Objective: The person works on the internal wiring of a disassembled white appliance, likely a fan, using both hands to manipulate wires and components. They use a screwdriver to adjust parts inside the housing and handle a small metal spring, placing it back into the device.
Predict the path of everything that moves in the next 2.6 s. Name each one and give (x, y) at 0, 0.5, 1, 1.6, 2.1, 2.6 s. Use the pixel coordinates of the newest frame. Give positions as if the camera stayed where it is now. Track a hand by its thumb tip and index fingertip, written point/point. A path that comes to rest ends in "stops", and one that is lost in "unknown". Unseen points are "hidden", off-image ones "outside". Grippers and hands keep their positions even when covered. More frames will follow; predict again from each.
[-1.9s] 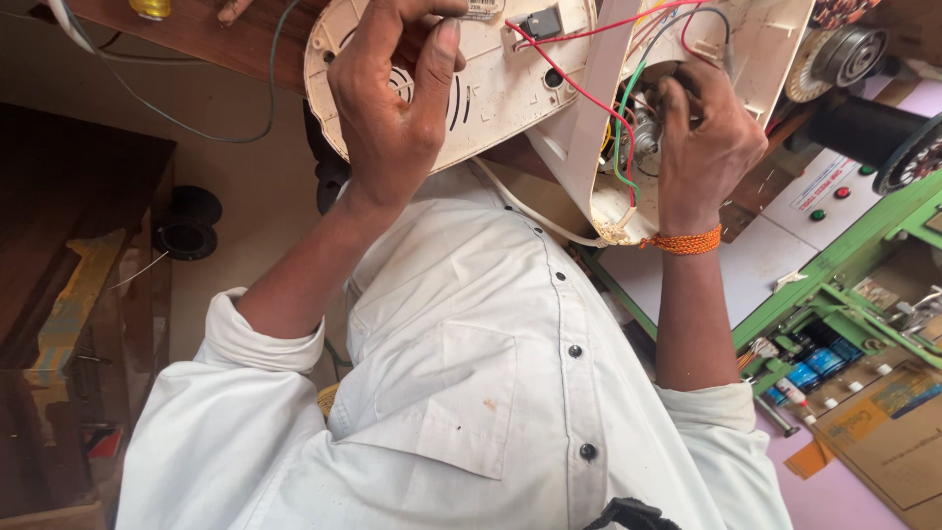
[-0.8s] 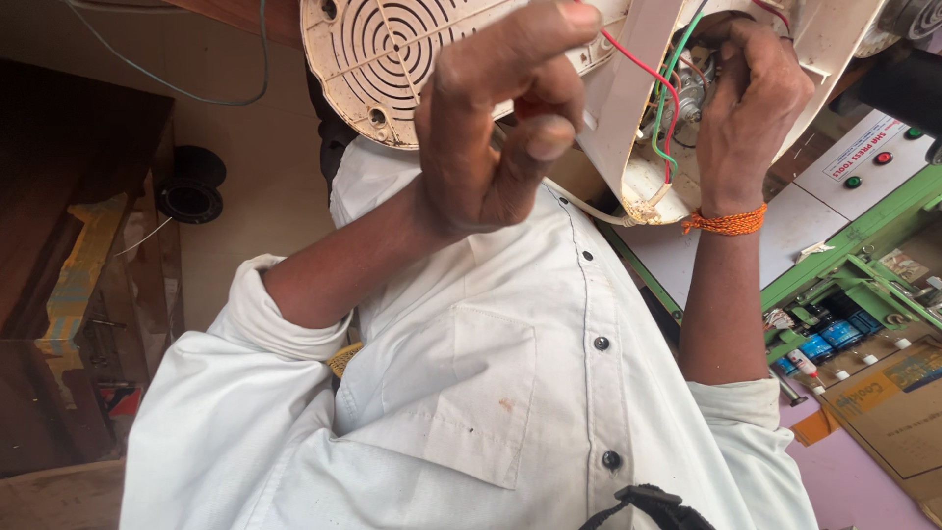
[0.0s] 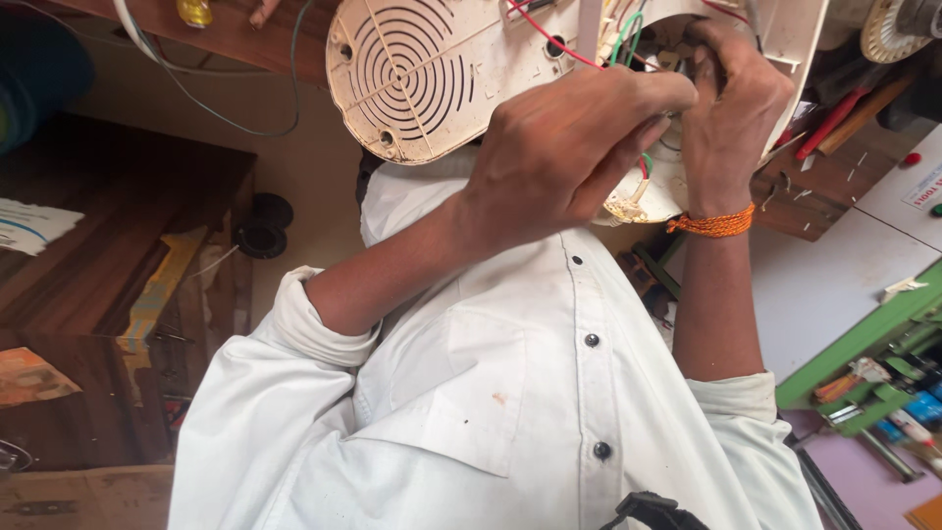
white appliance housing with motor and wires: (692, 88) (648, 39) (597, 1) (583, 17) (591, 20) (557, 26)
left hand: (644, 141)/(662, 101) (642, 35)/(671, 21) (615, 12)/outside (598, 14)/outside (597, 20)/outside (566, 15)/(570, 3)
right hand: (708, 53)/(702, 28) (865, 109)/(877, 75) (751, 153)/(746, 139) (752, 143)/(749, 127) (730, 150)/(717, 134) (708, 143)/(693, 124)

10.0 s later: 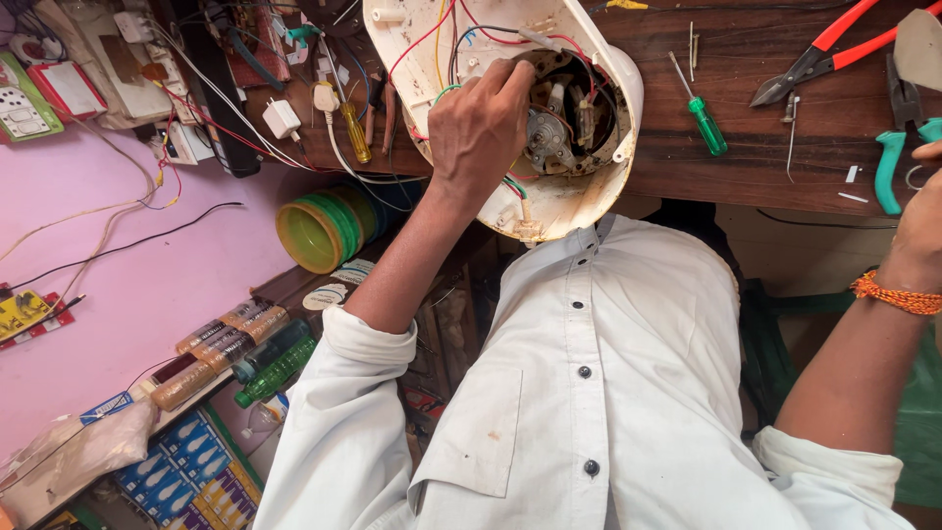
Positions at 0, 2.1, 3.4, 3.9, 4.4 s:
white appliance housing with motor and wires: (508, 100) (522, 121) (539, 139) (546, 141) (533, 136)
left hand: (519, 85)/(520, 74) (534, 81)/(535, 73) (558, 186)/(542, 85) (563, 174)/(539, 97) (552, 162)/(522, 106)

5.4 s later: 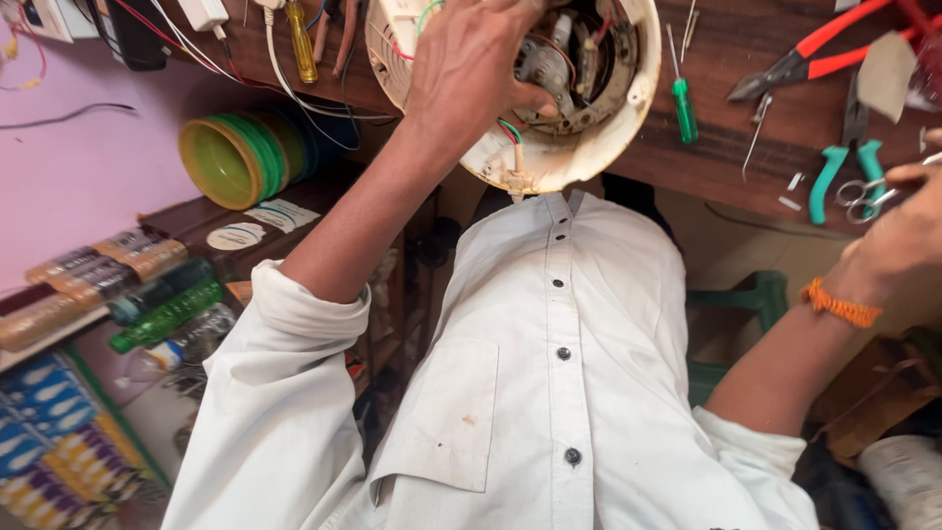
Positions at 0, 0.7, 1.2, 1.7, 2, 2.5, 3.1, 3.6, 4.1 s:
white appliance housing with motor and wires: (533, 62) outside outside (666, 2) outside (649, 17) (608, 71) (589, 78) (576, 64)
left hand: (541, 107)/(541, 1) (661, 79)/(658, 1) (701, 20)/(696, 6) (651, 66)/(649, 14) (637, 53)/(639, 15) (632, 53)/(631, 19) (598, 97)/(596, 27) (573, 79)/(589, 32) (564, 126)/(582, 36)
right hand: (911, 146)/(898, 134) outside outside outside outside (697, 25)/(686, 11) (653, 31)/(642, 22) (637, 33)/(627, 15) (632, 44)/(619, 14)

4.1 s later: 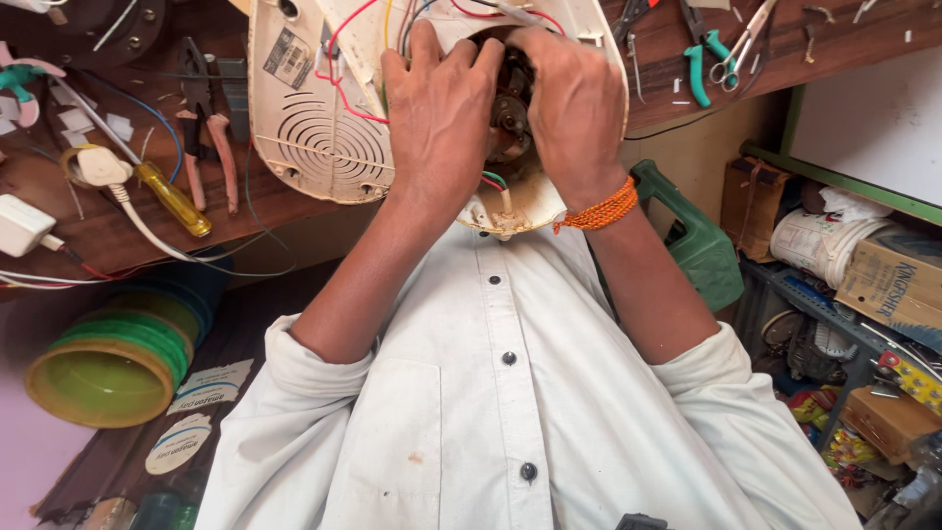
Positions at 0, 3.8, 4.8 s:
white appliance housing with motor and wires: (493, 85) (496, 112) (488, 95)

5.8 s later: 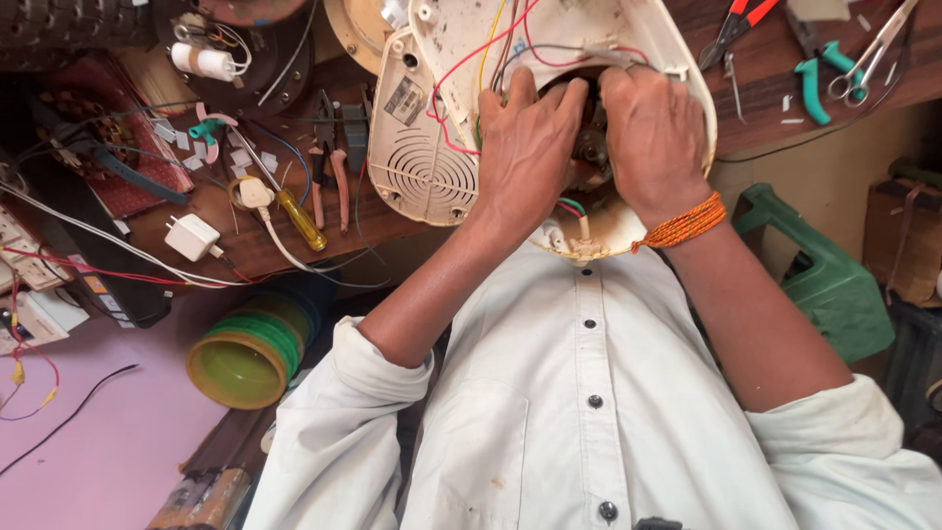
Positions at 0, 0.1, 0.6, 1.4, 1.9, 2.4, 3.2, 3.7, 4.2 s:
white appliance housing with motor and wires: (571, 110) (574, 116) (585, 121) (571, 104) (614, 70) stops
left hand: (587, 171)/(577, 104) (587, 171)/(580, 106) (587, 175)/(585, 102) (602, 177)/(586, 101) (422, 201)/(400, 200) (492, 268)/(485, 268) (419, 277)/(411, 273) (248, 188)/(259, 163) (209, 200)/(216, 189)
right hand: (614, 92)/(616, 99) (614, 92)/(615, 102) (620, 95)/(616, 103) (825, 144)/(809, 130) (850, 113)/(837, 109) (720, 155)/(711, 156) (654, 284)/(650, 277) (623, 291)/(618, 280) (552, 338)/(553, 330)

